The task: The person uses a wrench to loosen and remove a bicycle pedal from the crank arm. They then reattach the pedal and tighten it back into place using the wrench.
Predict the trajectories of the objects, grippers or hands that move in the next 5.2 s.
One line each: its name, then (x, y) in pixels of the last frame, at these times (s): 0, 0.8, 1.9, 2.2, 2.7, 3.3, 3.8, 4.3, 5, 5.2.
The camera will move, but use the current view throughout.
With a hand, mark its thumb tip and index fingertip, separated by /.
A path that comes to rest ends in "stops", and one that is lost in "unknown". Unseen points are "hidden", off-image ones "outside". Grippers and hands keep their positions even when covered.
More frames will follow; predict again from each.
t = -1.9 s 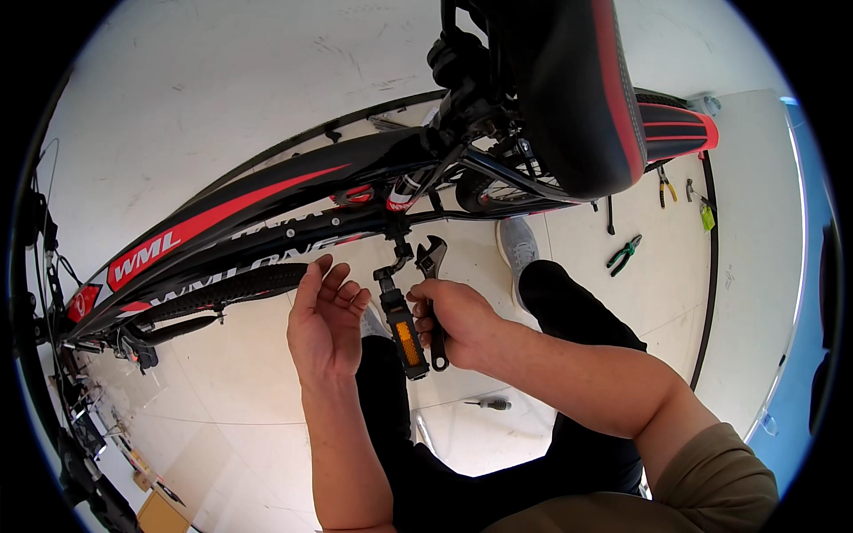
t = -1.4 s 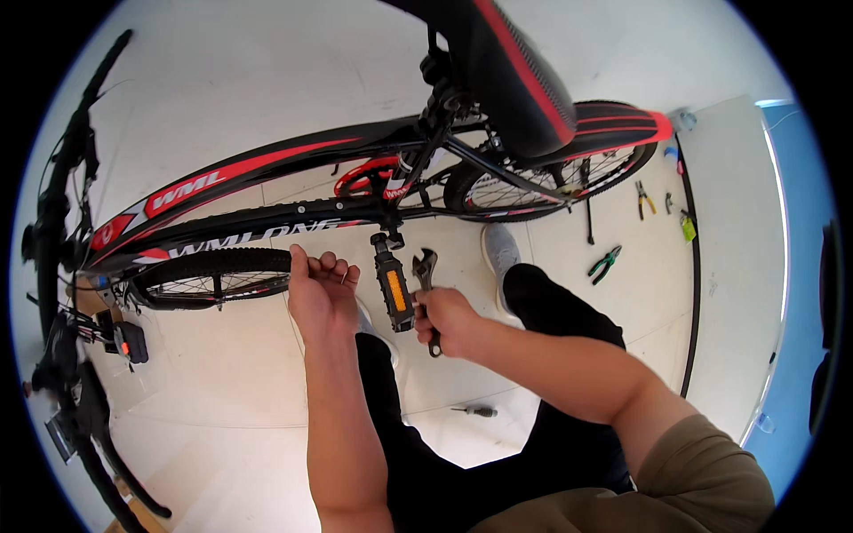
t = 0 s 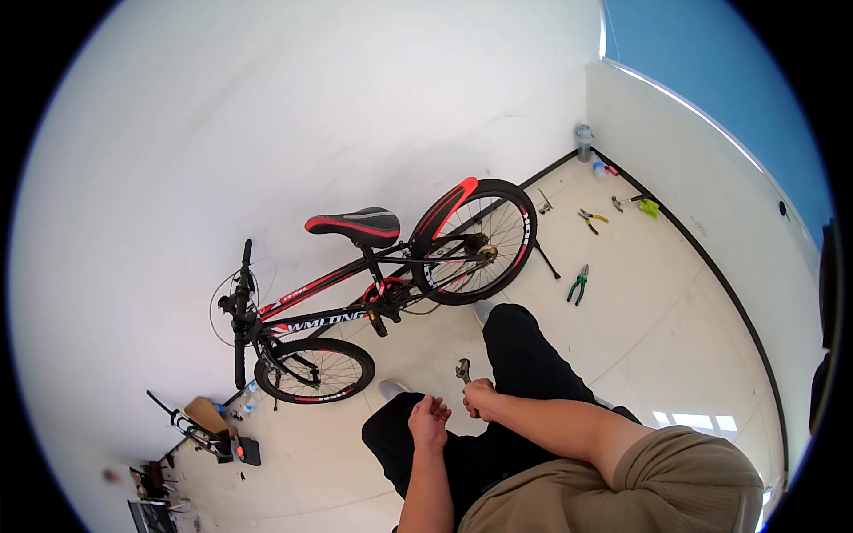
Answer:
adjustable wrench: (467, 380) (474, 379) (462, 333) (407, 238) (360, 215) (340, 178) (335, 219) (334, 205) (331, 207) (342, 237)
black and red bicycle saddle: (357, 225) (357, 225) (357, 225) (357, 225) (351, 228) (347, 230) (338, 229) (339, 231) (337, 236) (350, 229)
left hand: (426, 395)/(430, 398) (338, 371)/(327, 363) (262, 357)/(260, 371) stops
right hand: (465, 391)/(463, 394) (471, 388)/(470, 390) (465, 342)/(466, 348) (407, 251)/(414, 252) (363, 224)/(362, 213) (345, 206)/(346, 192) (343, 225)/(342, 217) (342, 225)/(340, 214) (342, 230)/(341, 218) (348, 242)/(346, 231)

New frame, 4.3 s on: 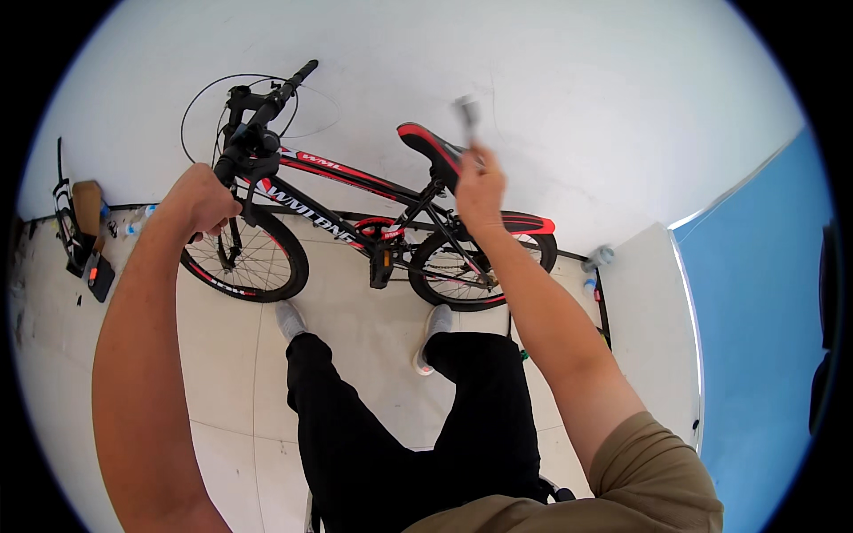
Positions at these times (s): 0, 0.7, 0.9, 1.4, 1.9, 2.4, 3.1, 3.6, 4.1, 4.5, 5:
adjustable wrench: (471, 133) (462, 131) (430, 162) (435, 142) (418, 220) (411, 389) (399, 357) (402, 368) (425, 361) (398, 354) (403, 341)
left hand: (229, 208)/(217, 220) (230, 208)/(218, 220) (229, 210)/(217, 223) (226, 210)/(216, 218) (231, 211)/(222, 218) (222, 206)/(210, 215) (296, 369)/(343, 355) (319, 380)/(377, 370) (446, 416)/(433, 402) (420, 414)/(415, 405) (392, 397)/(395, 389)
right hand: (459, 157)/(460, 145) (450, 160)/(453, 147) (434, 173)/(437, 161) (434, 165)/(438, 153) (422, 245)/(430, 228) (405, 399)/(404, 406) (397, 375)/(389, 385) (402, 381)/(391, 387) (415, 372)/(405, 373) (392, 370)/(385, 373) (396, 354)/(385, 354)

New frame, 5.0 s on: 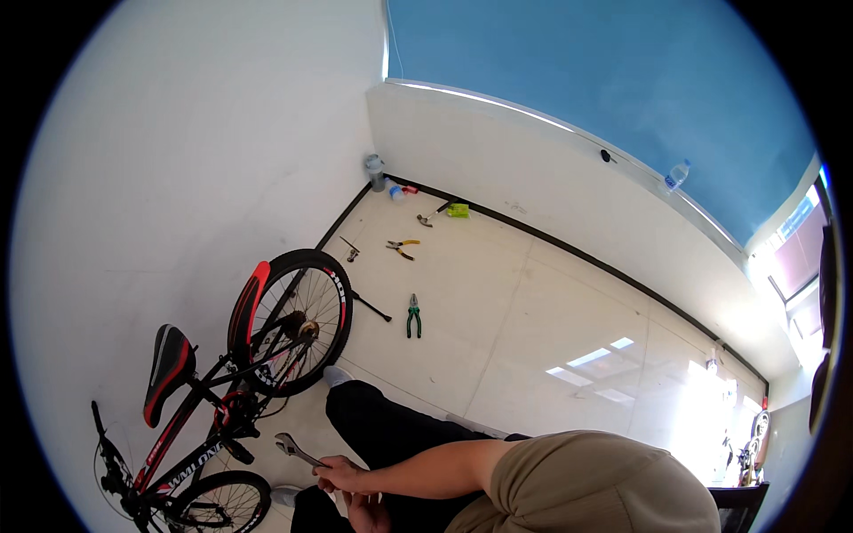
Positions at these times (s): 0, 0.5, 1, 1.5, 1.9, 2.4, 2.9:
adjustable wrench: (307, 457) (317, 462) (317, 473) (317, 469) (318, 463) (337, 461) (336, 466)
left hand: (350, 489)/(350, 479) outside outside outside outside outside outside
right hand: (313, 470)/(311, 476) (319, 475)/(318, 480) (315, 486)/(314, 492) (314, 485)/(312, 490) (319, 479)/(322, 484) (335, 468)/(334, 473) (336, 475)/(336, 478)

